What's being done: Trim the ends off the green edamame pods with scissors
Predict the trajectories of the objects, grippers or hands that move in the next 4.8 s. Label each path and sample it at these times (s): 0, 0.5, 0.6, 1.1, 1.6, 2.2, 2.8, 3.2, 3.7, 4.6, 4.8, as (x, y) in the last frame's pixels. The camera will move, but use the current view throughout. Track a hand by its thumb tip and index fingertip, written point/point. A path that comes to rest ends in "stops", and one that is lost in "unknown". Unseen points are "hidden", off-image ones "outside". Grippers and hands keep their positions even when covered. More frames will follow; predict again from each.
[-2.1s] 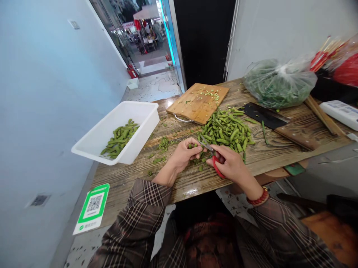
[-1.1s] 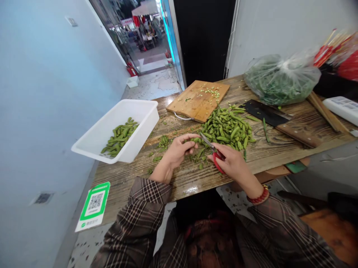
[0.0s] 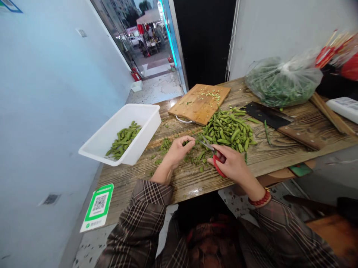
green edamame pod: (189, 141) (195, 147) (195, 148) (192, 147) (192, 148) (192, 145) (194, 146) (187, 144) hidden hidden hidden
green edamame pod: hidden hidden hidden hidden hidden hidden hidden hidden (196, 136) (196, 148) (194, 148)
left hand: (196, 142)/(196, 143) (205, 149)/(205, 149) (205, 149)/(205, 149) (203, 151)/(201, 150) (204, 153)/(202, 151) (200, 145)/(198, 144) (202, 148)/(199, 147) (195, 137)/(191, 140) (202, 141)/(199, 141) (208, 152)/(207, 150) (205, 151)/(205, 150)
right hand: (209, 160)/(210, 147) (208, 162)/(209, 149) (209, 162)/(208, 149) (209, 163)/(207, 151) (209, 163)/(207, 151) (208, 162)/(209, 148) (209, 162)/(207, 150) (214, 154)/(215, 143) (214, 154)/(213, 144) (208, 162)/(208, 148) (209, 162)/(208, 150)

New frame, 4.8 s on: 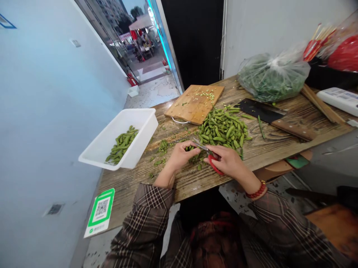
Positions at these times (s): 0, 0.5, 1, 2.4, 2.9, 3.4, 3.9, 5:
red-handled scissors: (210, 156) (212, 153) (211, 155) (215, 151) (211, 157) (209, 156) (211, 155) (221, 148)
green edamame pod: hidden hidden hidden (187, 146) (189, 149) (189, 150) (185, 144) (189, 139)
left hand: (201, 150)/(201, 149) (199, 148)/(196, 146) (194, 143)/(191, 142) (196, 148)/(194, 149) (200, 150)/(201, 150) (200, 151)/(198, 151) (192, 143)/(187, 143) (198, 141)/(198, 141)
right hand: (205, 161)/(204, 149) (207, 157)/(206, 147) (205, 160)/(205, 147) (209, 154)/(210, 143) (205, 161)/(204, 148) (206, 160)/(204, 149) (205, 160)/(205, 147) (214, 150)/(214, 140)

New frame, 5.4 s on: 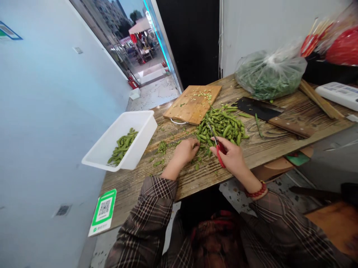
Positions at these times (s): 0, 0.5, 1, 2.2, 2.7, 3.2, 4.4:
red-handled scissors: (218, 146) (209, 154) (209, 155) (210, 153) (208, 155) (210, 152) (218, 145)
left hand: (198, 148)/(200, 148) (195, 147)/(193, 149) (196, 149)/(194, 151) (189, 143)/(187, 142) (198, 148)/(195, 148) (186, 144)/(184, 143) (197, 142)/(196, 142)
right hand: (211, 149)/(212, 140) (203, 159)/(203, 146) (203, 160)/(203, 147) (204, 157)/(205, 145) (202, 161)/(202, 147) (204, 156)/(204, 146) (211, 148)/(211, 140)

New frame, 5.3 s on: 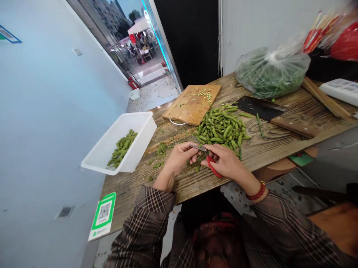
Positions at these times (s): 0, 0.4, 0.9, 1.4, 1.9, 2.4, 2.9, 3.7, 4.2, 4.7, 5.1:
red-handled scissors: (209, 156) (209, 158) (209, 156) (208, 156) (222, 146) (218, 147) (209, 155) (207, 157) (210, 153) (210, 154) (217, 148)
green edamame pod: hidden hidden hidden hidden hidden (190, 141) (188, 148) (191, 153) (184, 144) (193, 147) (182, 147)
left hand: (200, 149)/(200, 147) (200, 152)/(199, 152) (193, 147)/(192, 144) (198, 150)/(195, 149) (193, 138)/(195, 140) (195, 145)/(194, 145) (196, 149)/(196, 149) (200, 153)/(204, 153) (190, 146)/(190, 145) (193, 148)/(193, 147) (182, 143)/(182, 144)
right hand: (203, 163)/(202, 148) (204, 162)/(202, 149) (203, 162)/(203, 147) (204, 162)/(203, 148) (214, 147)/(214, 139) (210, 150)/(211, 141) (204, 161)/(203, 148) (202, 163)/(202, 149) (203, 159)/(205, 146) (204, 160)/(204, 147) (210, 151)/(212, 141)

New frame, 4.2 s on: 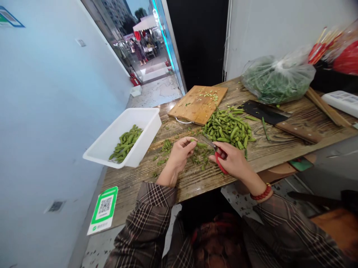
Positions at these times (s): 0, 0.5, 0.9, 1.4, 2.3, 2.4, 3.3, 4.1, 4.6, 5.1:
red-handled scissors: (217, 152) (217, 153) (225, 148) (243, 145) (236, 147) (227, 148) (222, 156) stops
green edamame pod: (193, 141) (201, 145) (190, 144) hidden hidden hidden hidden hidden hidden hidden
left hand: (199, 143)/(198, 143) (202, 145)/(201, 144) (191, 139)/(190, 141) (230, 183)/(234, 176) (216, 152)/(216, 153) (214, 149)/(211, 148) (216, 151)/(217, 151) (213, 150)/(212, 151) (210, 146)/(208, 146) (212, 148)/(210, 149)
right hand: (211, 158)/(212, 145) (211, 159)/(211, 146) (218, 150)/(219, 141) (235, 140)/(234, 134) (227, 146)/(226, 138) (221, 150)/(221, 140) (219, 162)/(217, 149) stops

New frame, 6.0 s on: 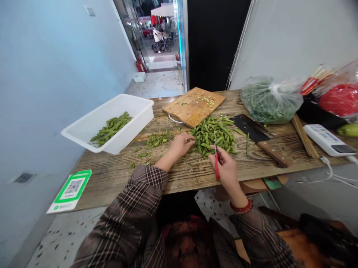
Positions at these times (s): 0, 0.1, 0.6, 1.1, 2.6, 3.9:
red-handled scissors: (216, 158) (211, 158) (205, 158) (205, 158) (204, 157) (220, 157)
green edamame pod: (191, 140) (187, 141) (188, 148) (188, 150) (193, 147) hidden
left hand: (194, 143)/(195, 142) (194, 143)/(195, 143) (197, 151)/(198, 151) (197, 154)/(200, 154) (195, 148)/(191, 147) (200, 146)/(201, 147)
right hand: (208, 156)/(210, 147) (205, 158)/(207, 148) (200, 163)/(201, 150) (200, 164)/(199, 151) (198, 160)/(201, 147) (214, 159)/(216, 149)

